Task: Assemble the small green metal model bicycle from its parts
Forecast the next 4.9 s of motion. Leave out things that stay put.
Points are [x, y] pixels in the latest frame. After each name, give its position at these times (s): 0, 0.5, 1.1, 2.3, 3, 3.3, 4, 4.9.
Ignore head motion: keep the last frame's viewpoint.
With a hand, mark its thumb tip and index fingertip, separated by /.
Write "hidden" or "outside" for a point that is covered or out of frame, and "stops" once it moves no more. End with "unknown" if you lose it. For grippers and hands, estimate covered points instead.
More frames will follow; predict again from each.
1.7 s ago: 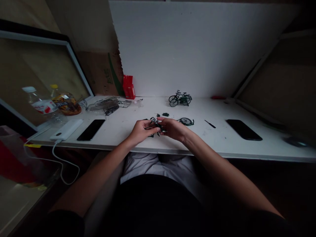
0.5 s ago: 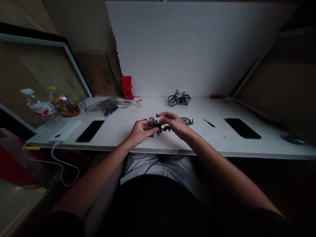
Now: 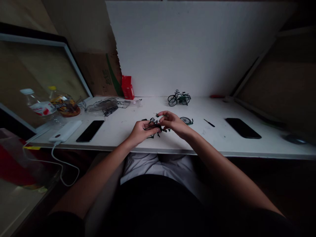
right hand: [160, 123]/[158, 116] [160, 123]/[158, 116] [162, 122]/[158, 116] [161, 116]/[161, 111] [164, 115]/[161, 112] [164, 115]/[160, 113] [162, 126]/[159, 125] [163, 131]/[161, 131]

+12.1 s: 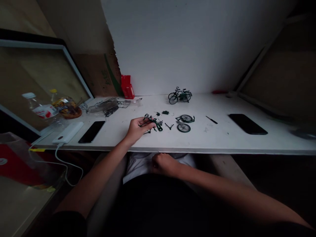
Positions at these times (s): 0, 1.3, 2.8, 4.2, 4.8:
partly assembled green model bicycle frame: [153, 124] [157, 128] [158, 130] [158, 132] [160, 128]
left hand: [155, 124]/[153, 121] [160, 132]/[161, 128] [161, 134]/[163, 131] [165, 135]/[162, 131] [162, 127]/[163, 130]
right hand: [155, 170]/[154, 169] [167, 129]/[165, 129] [168, 133]/[167, 133] [165, 129]/[163, 132] [169, 123]/[167, 123]

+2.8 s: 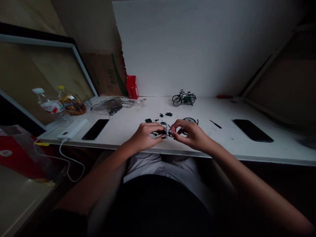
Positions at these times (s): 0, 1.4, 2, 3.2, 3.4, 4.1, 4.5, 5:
partly assembled green model bicycle frame: [162, 131] [162, 133] [164, 130] [168, 127] [167, 129] stops
left hand: [165, 136]/[167, 133] [169, 137]/[166, 133] [167, 129]/[167, 132] [173, 130]/[171, 128] [173, 133]/[170, 128] [170, 128]/[168, 127] stops
right hand: [173, 134]/[171, 134] [169, 131]/[167, 133] [174, 125]/[172, 125] [177, 120]/[176, 122] [174, 123]/[174, 124] [172, 122]/[169, 127] [171, 124]/[168, 128] [171, 125]/[169, 128]

